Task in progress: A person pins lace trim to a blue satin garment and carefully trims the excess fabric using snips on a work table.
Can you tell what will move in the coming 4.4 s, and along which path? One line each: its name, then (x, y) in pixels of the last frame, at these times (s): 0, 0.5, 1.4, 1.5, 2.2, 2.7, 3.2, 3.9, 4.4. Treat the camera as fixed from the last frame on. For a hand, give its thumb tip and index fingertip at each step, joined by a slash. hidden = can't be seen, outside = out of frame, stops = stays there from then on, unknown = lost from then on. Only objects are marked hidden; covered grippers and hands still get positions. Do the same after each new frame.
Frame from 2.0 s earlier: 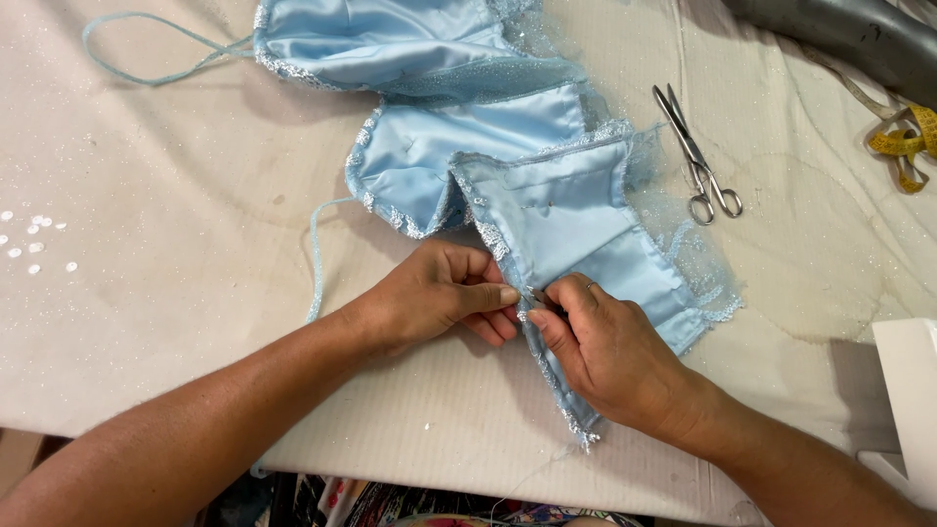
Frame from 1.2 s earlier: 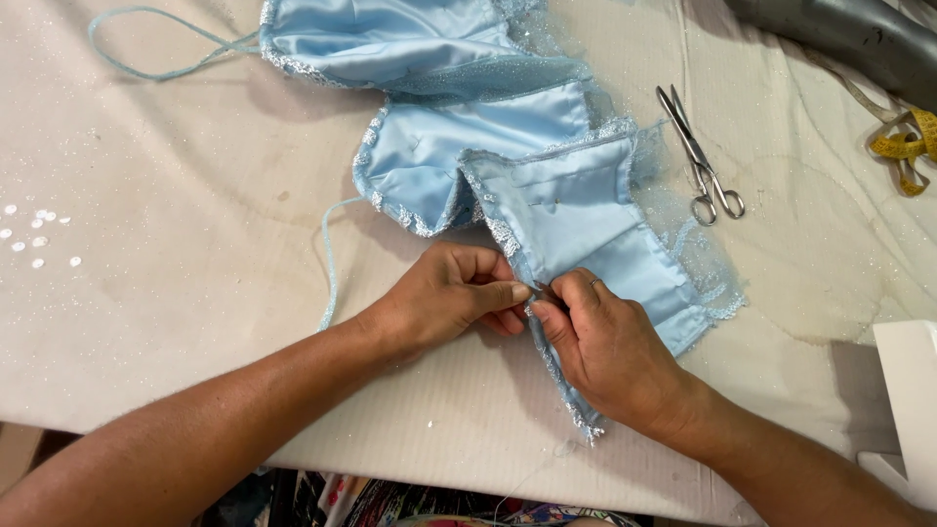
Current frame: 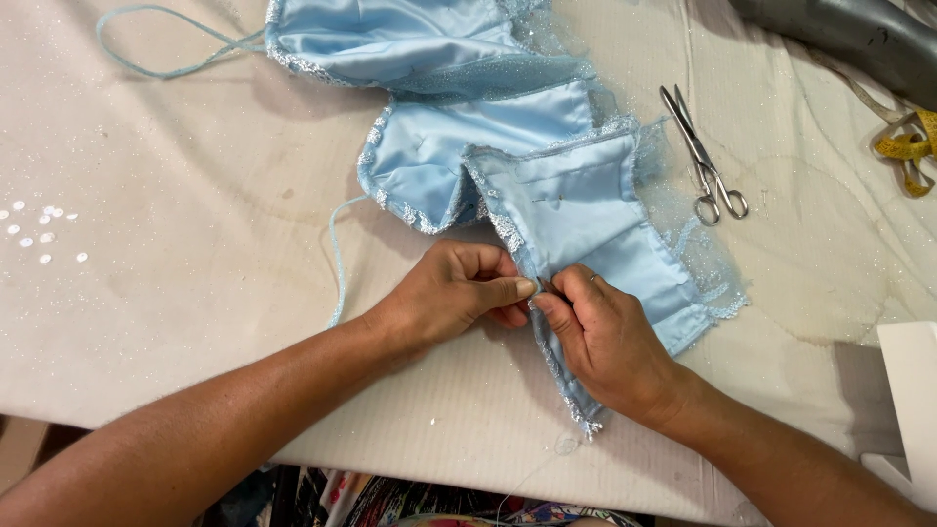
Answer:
blue satin garment with lace trim: (514, 138) (512, 137) (514, 130) (517, 130) (533, 121) (523, 124) (483, 117) stops
small black thread snips: (556, 294) (599, 270) (549, 363) (545, 362) (548, 384) (563, 351) (520, 208) (526, 214) (535, 203)
left hand: (527, 288)/(526, 300) (524, 289)/(523, 301) (522, 276)/(501, 296) (517, 275)/(494, 300) (481, 147)/(481, 174) (469, 188)/(463, 178) (461, 239)/(455, 221) (451, 205)/(455, 228) (447, 205)/(446, 211)
right hand: (543, 296)/(557, 308) (571, 276)/(573, 274) (521, 388)/(543, 360) (524, 390)/(540, 358) (528, 409)/(542, 385) (539, 389)/(544, 363) (503, 231)/(499, 211) (509, 238)/(514, 224) (521, 227)/(522, 211)

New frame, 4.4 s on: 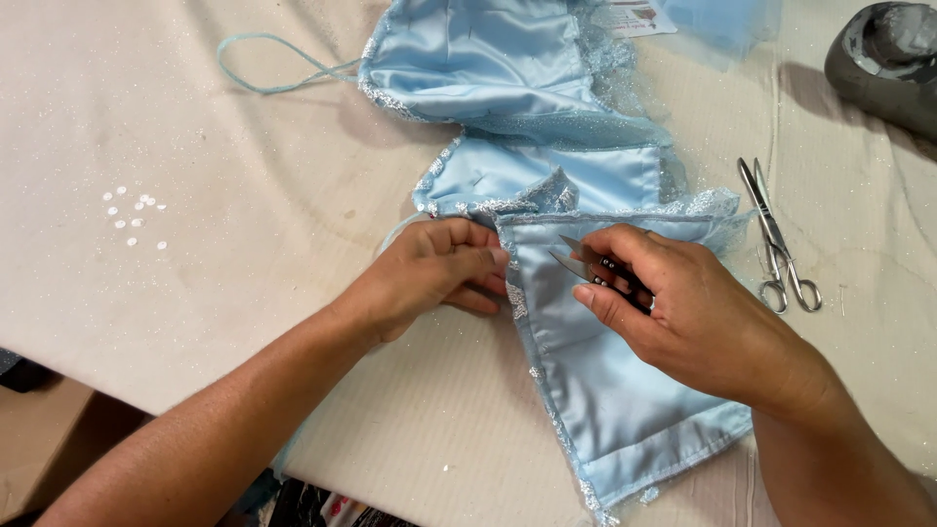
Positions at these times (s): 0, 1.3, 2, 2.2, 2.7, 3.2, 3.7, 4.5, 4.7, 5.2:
blue satin garment with lace trim: (564, 176) (561, 191) (559, 243) (558, 244) (554, 249) (554, 250) (546, 252) stops
small black thread snips: (599, 271) (620, 248) (566, 427) (569, 429) (580, 441) (590, 436) (577, 368) (547, 371) stops
left hand: (508, 257)/(506, 261) (400, 221)/(395, 171) (477, 295)/(473, 300) (471, 287)/(479, 284) (505, 349)/(491, 355) (505, 352)/(504, 352) (511, 357)/(511, 369) (520, 361)/(512, 370) stops
right hand: (581, 293)/(584, 276) (568, 275)/(563, 239) (553, 380)/(534, 376) (556, 378)/(538, 377) (562, 384)/(545, 386) (571, 396)/(556, 386) (579, 380)/(550, 397) (536, 389)/(558, 396) (536, 386)/(559, 399) (541, 375)/(549, 389)

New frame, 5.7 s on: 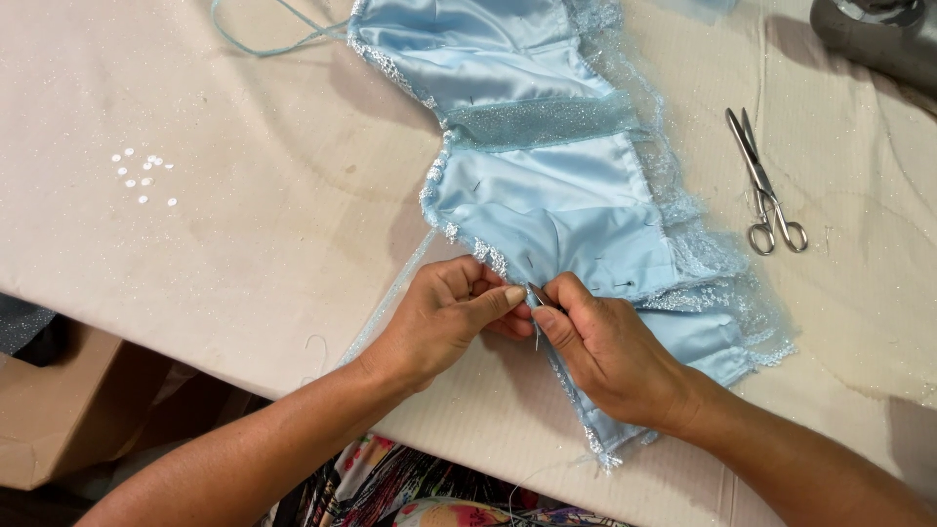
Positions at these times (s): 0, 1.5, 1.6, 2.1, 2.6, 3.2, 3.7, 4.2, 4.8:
small black thread snips: (548, 300) (607, 303) (613, 299) (583, 283) (575, 297) (572, 301) (571, 304) (576, 305) (569, 301)
right hand: (545, 305)/(548, 324) (554, 304)/(591, 308) (556, 303)/(590, 296) (556, 283)/(554, 301) (551, 307)/(566, 314) (552, 301)/(567, 318) (555, 304)/(569, 314) (550, 302)/(569, 319) (544, 295)/(559, 322)

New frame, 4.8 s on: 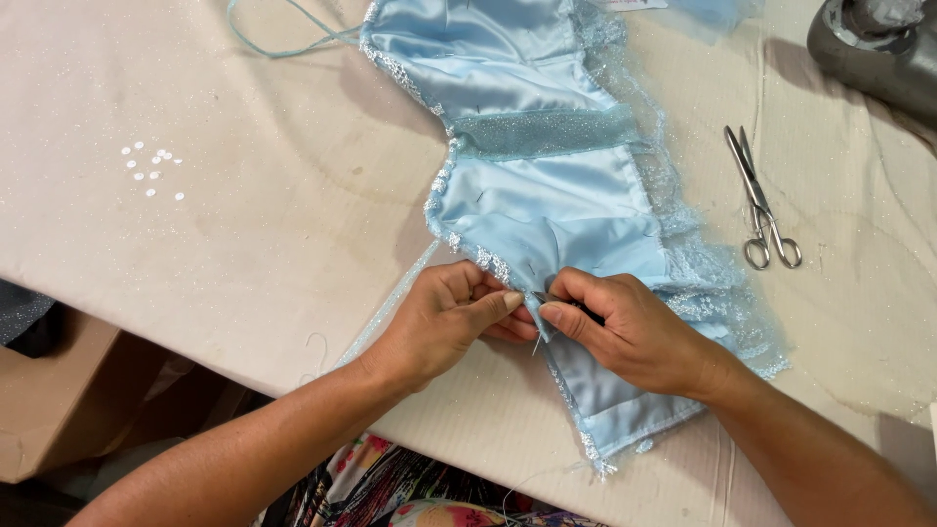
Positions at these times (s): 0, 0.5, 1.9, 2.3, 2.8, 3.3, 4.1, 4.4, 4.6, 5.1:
small black thread snips: (571, 306) (563, 300) (567, 310) (564, 306) (561, 303) (558, 294) (565, 303) (566, 303) (565, 303) (565, 281)
right hand: (548, 300)/(561, 326) (547, 298)/(558, 326) (542, 306)/(562, 322) (539, 301)/(559, 321) (542, 301)/(557, 323) (547, 293)/(555, 326) (543, 304)/(557, 329) (542, 302)/(557, 327) (544, 301)/(556, 328) (559, 283)/(561, 317)

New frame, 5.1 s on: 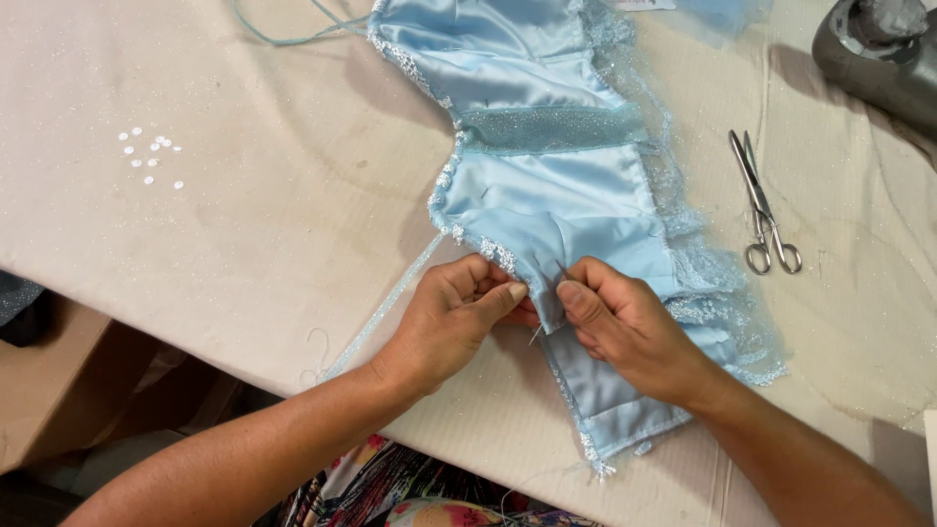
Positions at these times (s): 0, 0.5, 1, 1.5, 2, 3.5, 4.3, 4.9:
blue satin garment with lace trim: (548, 202) (550, 204) (548, 204) (549, 202) (548, 203) (563, 195) stops
small black thread snips: (572, 283) (578, 304) (576, 306) (574, 306) (571, 305) (547, 336) (560, 351) (560, 334)
left hand: (533, 289)/(537, 295) (534, 293)/(536, 297) (534, 293)/(535, 298) (536, 292)/(539, 297) (534, 292)/(538, 297) (512, 248)/(508, 265) (507, 269)/(508, 259) (500, 270)/(506, 256)
right hand: (566, 284)/(567, 318) (556, 301)/(567, 323) (551, 306)/(568, 326) (550, 307)/(566, 327) (547, 306)/(562, 328) (533, 319)/(518, 290) (544, 329)/(534, 310) (537, 332)/(532, 300)

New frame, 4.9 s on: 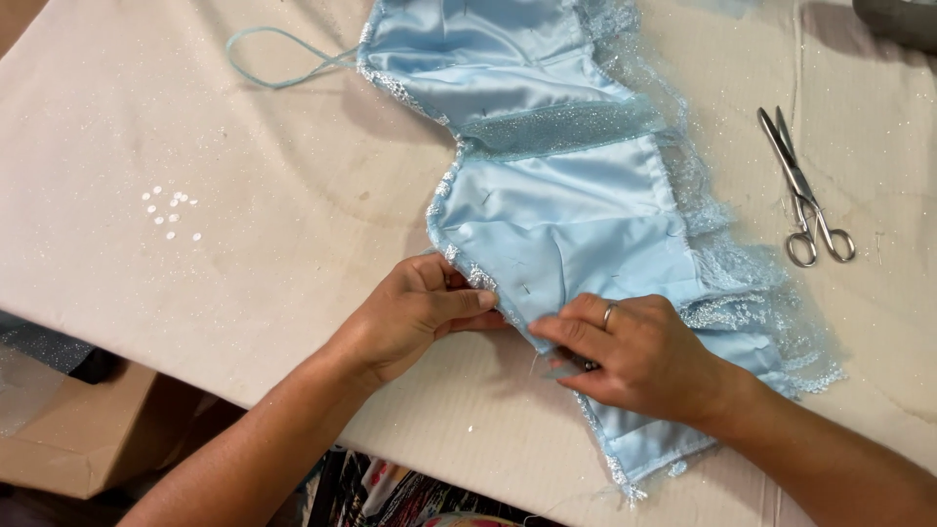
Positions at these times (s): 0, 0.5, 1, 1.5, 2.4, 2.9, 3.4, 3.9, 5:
blue satin garment with lace trim: (564, 209) (559, 209) (556, 212) (554, 218) stops
small black thread snips: (570, 362) (569, 322) (578, 294) (546, 305) hidden hidden hidden hidden (549, 318)
left hand: (501, 300)/(509, 282) (505, 297)/(502, 287) (502, 299)/(503, 301) (509, 302)/(503, 308) (515, 306)/(506, 307) stops
right hand: (546, 360)/(538, 328) (528, 344)/(503, 292) (537, 297)/(526, 294) (541, 310)/(552, 325) (541, 296)/(552, 347) (544, 302)/(552, 350) (540, 299)/(550, 346) (543, 289)/(547, 334) (513, 306)/(524, 282)

